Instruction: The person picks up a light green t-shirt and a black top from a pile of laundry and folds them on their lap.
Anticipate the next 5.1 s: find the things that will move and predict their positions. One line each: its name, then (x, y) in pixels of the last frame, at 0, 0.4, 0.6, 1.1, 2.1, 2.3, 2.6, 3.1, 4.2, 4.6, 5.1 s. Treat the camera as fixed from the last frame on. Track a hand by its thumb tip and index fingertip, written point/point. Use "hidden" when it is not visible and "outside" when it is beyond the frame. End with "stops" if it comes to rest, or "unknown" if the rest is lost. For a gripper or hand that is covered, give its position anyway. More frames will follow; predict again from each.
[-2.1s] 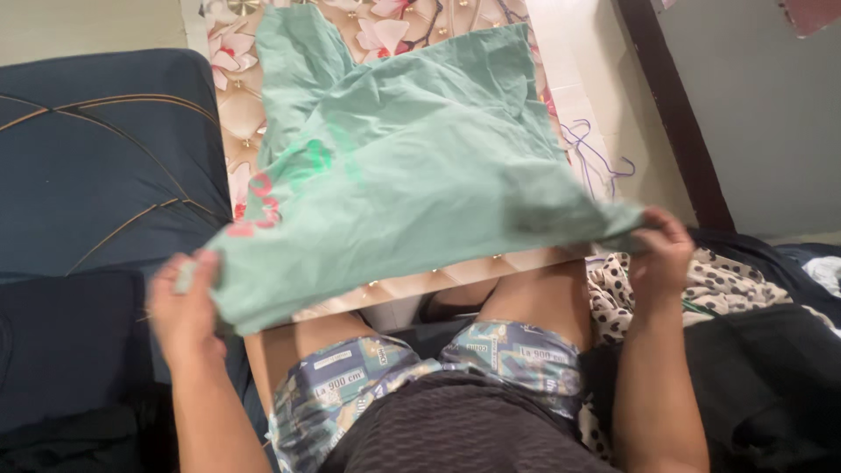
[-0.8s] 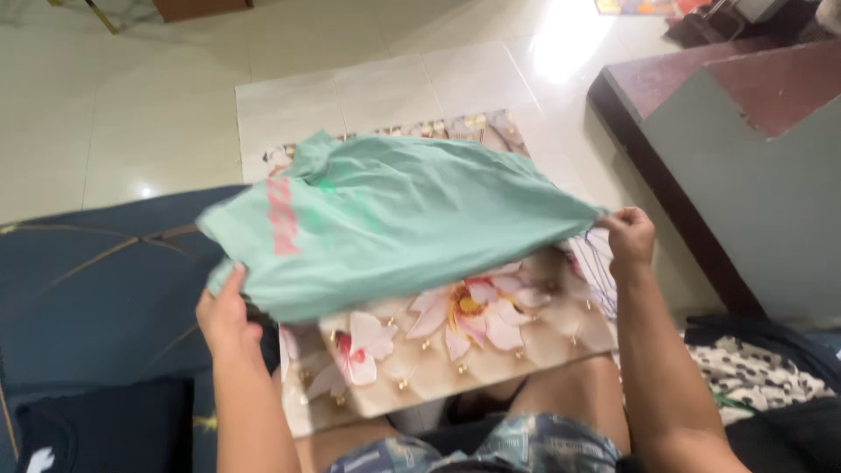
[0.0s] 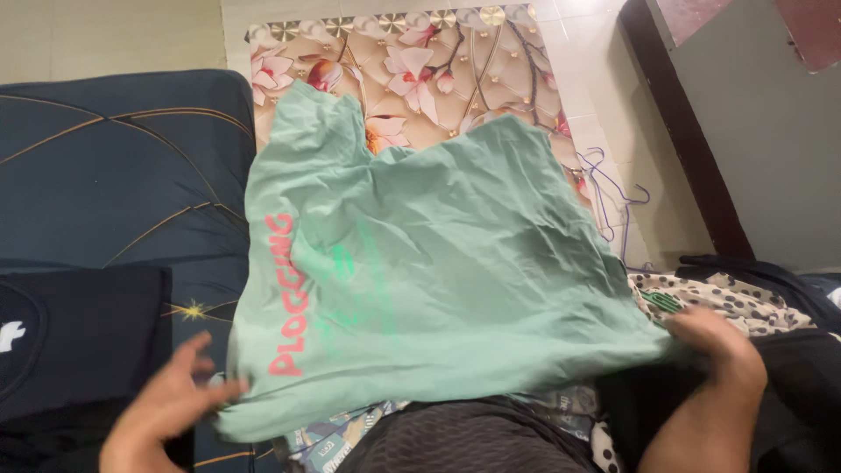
light green t-shirt: (427, 269) (405, 269) (413, 274) (427, 276) (430, 262) (435, 270) (425, 263) (427, 242) (425, 253) (415, 253) (412, 266)
left hand: (241, 382)/(210, 337) (224, 235)/(221, 253) (228, 255)/(222, 261) (256, 182)/(249, 177) (245, 185)/(236, 176) (277, 209)/(261, 209) (241, 176)/(248, 198) (156, 116)/(163, 122) (210, 155)/(218, 161) (133, 117)/(146, 129) (146, 165)/(141, 178)
right hand: (658, 306)/(669, 310) (534, 212)/(560, 200) (595, 219)/(602, 216) (581, 162)/(587, 143) (604, 133)/(592, 131) (567, 169)/(562, 173) (565, 171)/(567, 149) (646, 117)/(662, 99) (596, 136)/(604, 112) (621, 101)/(627, 76) (594, 94)/(596, 92)

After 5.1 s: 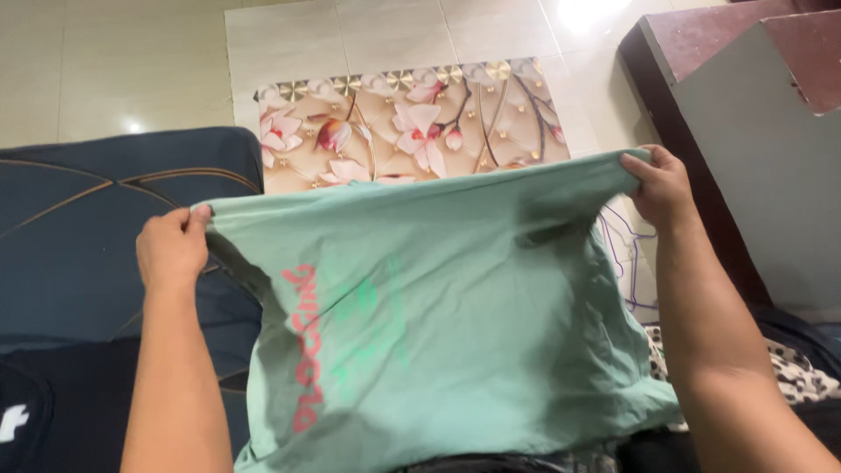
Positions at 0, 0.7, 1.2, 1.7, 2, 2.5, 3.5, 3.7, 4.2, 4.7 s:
light green t-shirt: (440, 315) (430, 255) (427, 206) (424, 157) (427, 161) (416, 221) (423, 214) (424, 213) (421, 214) (427, 207)
left hand: (202, 207)/(195, 218) (171, 120)/(192, 118) (267, 200)/(246, 196) (252, 275)/(249, 291) (205, 259)/(217, 251) (232, 336)/(192, 333) (338, 279)/(314, 259) (334, 276)/(311, 258) (331, 281)/(308, 262) (270, 318)/(237, 339)
right hand: (628, 153)/(629, 151) (615, 80)/(617, 80) (521, 194)/(546, 158) (596, 244)/(613, 258) (647, 224)/(650, 235) (596, 237)/(619, 224) (588, 180)/(615, 174) (580, 226)/(599, 226) (601, 217)/(602, 208) (616, 288)/(620, 295)

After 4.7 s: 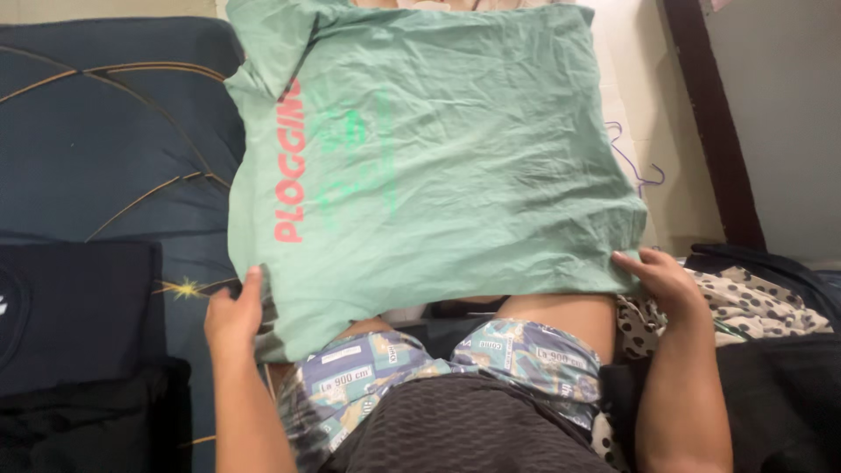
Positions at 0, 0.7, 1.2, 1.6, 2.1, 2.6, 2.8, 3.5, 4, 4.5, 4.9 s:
light green t-shirt: (427, 158) (446, 176) (438, 164) (425, 131) (424, 129) (434, 132) (434, 131) (431, 139) (436, 175) (439, 203) (448, 195)
left hand: (256, 272)/(223, 291) (236, 326)/(239, 317) (193, 275)/(158, 245) (203, 178)/(177, 181) (239, 222)/(238, 230) (216, 219)/(212, 221) (240, 238)/(244, 242) (206, 234)/(216, 245) (204, 289)/(202, 287) (241, 273)/(217, 270) (267, 231)/(261, 243)
right hand: (620, 255)/(623, 262) (690, 290)/(685, 287) (750, 213)/(736, 211) (652, 133)/(662, 118) (610, 175)/(616, 175) (623, 187)/(626, 184) (624, 187)/(632, 184) (646, 186)/(622, 188) (689, 224)/(671, 232) (626, 220)/(642, 215) (377, 263)/(406, 268)

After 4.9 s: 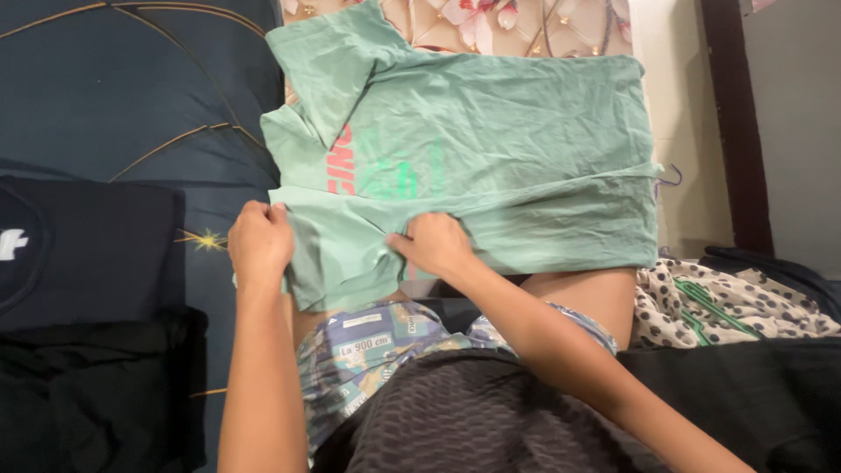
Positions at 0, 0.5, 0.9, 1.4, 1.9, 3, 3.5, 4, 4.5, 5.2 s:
left hand: (281, 204)/(274, 216) (328, 210)/(271, 175) (315, 257)/(310, 251) (338, 248)/(320, 213) (384, 227)/(347, 186) (464, 218)/(439, 169) (463, 218)/(439, 169) (465, 219)/(441, 171) (582, 195)/(586, 139) (632, 127)/(625, 99)
right hand: (390, 241)/(418, 248) (409, 203)/(431, 177) (425, 231)/(422, 220) (410, 256)/(399, 223) (456, 223)/(455, 177) (618, 170)/(634, 160) (640, 157)/(637, 141) (662, 163)/(648, 170) (657, 214)/(655, 195) (648, 203)/(655, 194)

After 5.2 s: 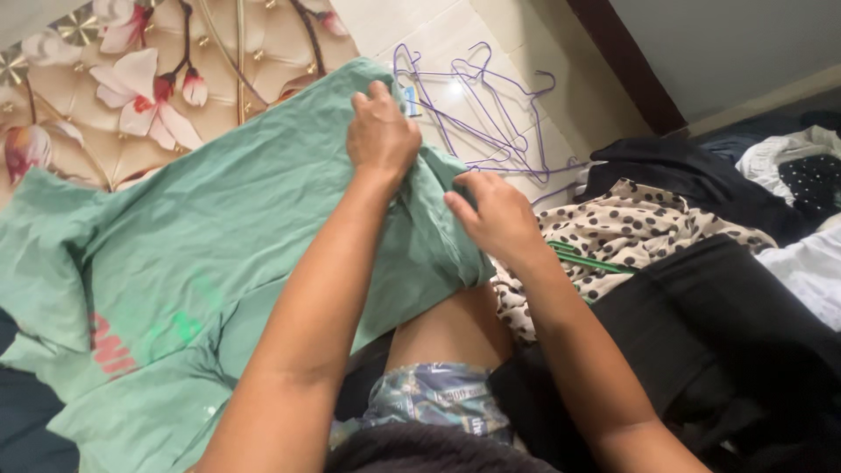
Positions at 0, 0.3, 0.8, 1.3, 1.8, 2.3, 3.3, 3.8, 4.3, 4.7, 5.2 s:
light green t-shirt: (269, 269) (262, 260) (267, 253) (268, 253) (269, 254) (264, 259) (247, 272) (238, 279) (236, 275) (241, 275) (261, 271)
left hand: (403, 119)/(378, 94) (412, 77)/(395, 68) (378, 72)/(362, 61) (391, 36)/(373, 30) (406, 39)/(389, 8) (353, 245)/(301, 206) (20, 324)/(34, 329) outside (3, 334)/(11, 318) outside outside
right hand: (447, 202)/(455, 183) (460, 185)/(473, 169) (467, 217)/(453, 205) (468, 235)/(467, 213) (498, 228)/(499, 219) (404, 210)/(430, 164) (250, 223)/(244, 178) (252, 226)/(248, 182) (243, 228)/(241, 182) (114, 187)/(103, 142) (97, 124)/(115, 106)

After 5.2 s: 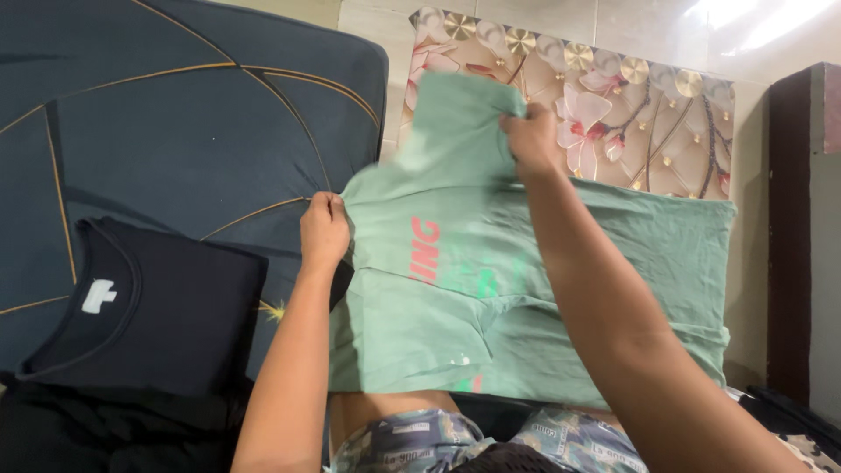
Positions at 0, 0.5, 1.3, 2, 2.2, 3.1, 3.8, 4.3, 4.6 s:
light green t-shirt: (528, 289) (531, 302) (471, 302) (512, 327) (516, 319) (496, 310) (500, 327) (516, 325) (536, 325)
left hand: (336, 196)/(336, 201) (370, 158)/(355, 143) (299, 147)/(294, 149) (322, 310)/(314, 303) (345, 280)/(333, 295) (288, 218)/(291, 206) (299, 240)/(306, 242) (300, 241)/(298, 233) (374, 250)/(355, 223)
right hand: (498, 118)/(511, 113) (529, 124)/(538, 109) (636, 220)/(631, 206) (738, 365)/(740, 356) (754, 352)/(752, 340) (658, 284)/(692, 265) (708, 289)/(682, 303) (741, 279)/(760, 295) (740, 308)/(757, 284)

